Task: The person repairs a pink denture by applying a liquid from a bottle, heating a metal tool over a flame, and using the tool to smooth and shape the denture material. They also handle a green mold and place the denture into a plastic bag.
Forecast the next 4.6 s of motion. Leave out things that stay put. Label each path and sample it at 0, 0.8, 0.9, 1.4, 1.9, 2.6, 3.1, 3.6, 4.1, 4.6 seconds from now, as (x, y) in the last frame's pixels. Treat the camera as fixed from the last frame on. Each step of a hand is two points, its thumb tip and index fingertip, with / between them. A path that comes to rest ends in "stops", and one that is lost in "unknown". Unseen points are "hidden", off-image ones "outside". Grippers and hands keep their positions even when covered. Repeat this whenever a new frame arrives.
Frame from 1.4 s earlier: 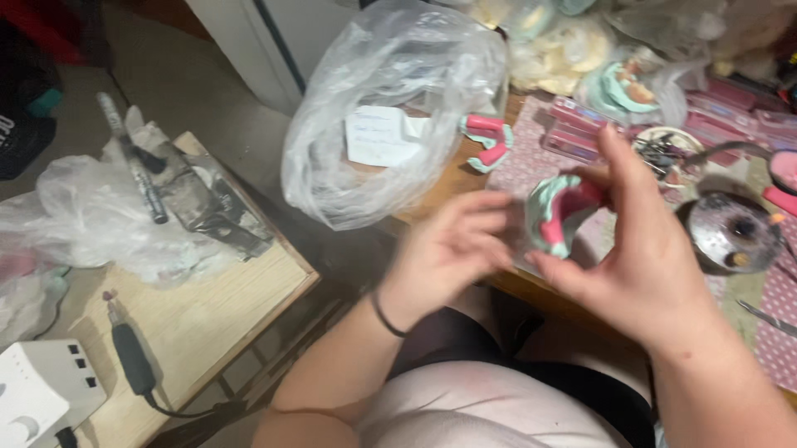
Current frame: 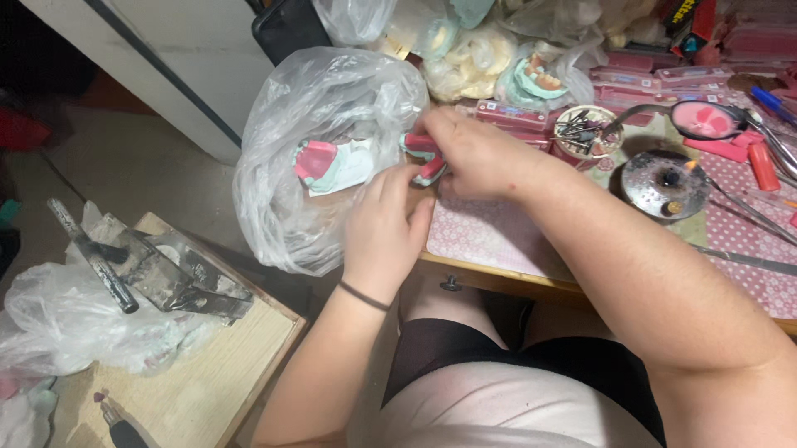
green dental cast with U-shaped pink wax rim: (425, 157) (424, 180) (424, 180) (424, 180) (424, 180) (446, 169) (601, 224) (613, 206) (608, 193) (612, 198)
black smartphone: (293, 34) (296, 31) (302, 42) (311, 57) stops
clear plastic bag: (324, 156) (324, 156) (333, 169) (333, 186) (319, 172) stops
metal wax knife: (751, 212) (751, 212) (751, 212) (751, 212) (751, 212) (751, 212) (751, 212) (740, 209) (755, 196) (734, 207)
left hand: (425, 203)/(416, 171) (262, 48)/(271, 58) (263, 50)/(274, 46) (262, 41)/(275, 34) (404, 178)/(387, 187) (456, 191)/(441, 168) (602, 257)/(618, 179) (611, 233)/(605, 168) (617, 213)/(581, 169) (613, 225)/(587, 178)
right hand: (446, 184)/(420, 133) (402, 123)/(370, 44) (395, 132)/(351, 74) (406, 148)/(370, 131) (510, 168)/(500, 163) (541, 234)/(533, 229) (621, 231)/(608, 195) (768, 224)/(783, 218) (777, 227)/(774, 226) (777, 231)/(773, 231)

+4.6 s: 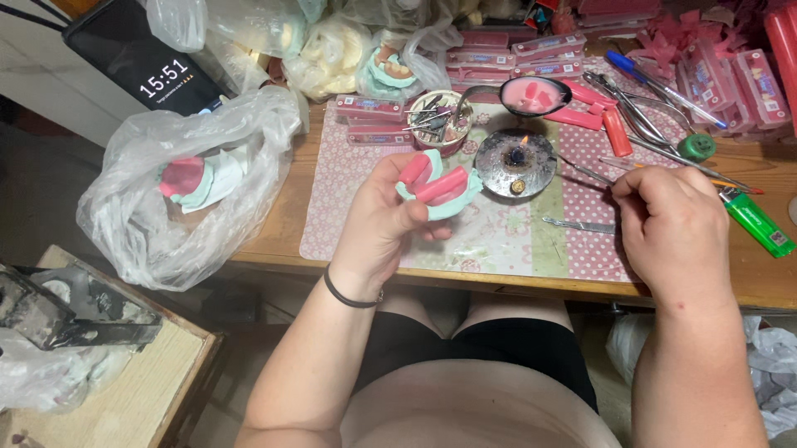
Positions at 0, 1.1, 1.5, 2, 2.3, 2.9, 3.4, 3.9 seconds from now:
green dental cast with U-shaped pink wax rim: (437, 184) (427, 186) (389, 182) (394, 174) stops
metal wax knife: (590, 174) (616, 181) (626, 169) (586, 178) (612, 182) stops
steel scalpel: (582, 225) (582, 225) (582, 225) (582, 225) (575, 223) (623, 196) stops
left hand: (426, 212)/(425, 165) (445, 229)/(407, 149) (421, 203)/(360, 160) (423, 204)/(349, 163) (378, 182)/(370, 182) (381, 188)/(370, 214) (339, 165)/(380, 172) (363, 183)/(339, 196)
right hand: (628, 193)/(622, 194) (583, 211)/(609, 159) (644, 177)/(637, 169) (599, 196)/(604, 188) (601, 230)/(592, 228) (622, 216)/(613, 216) stops

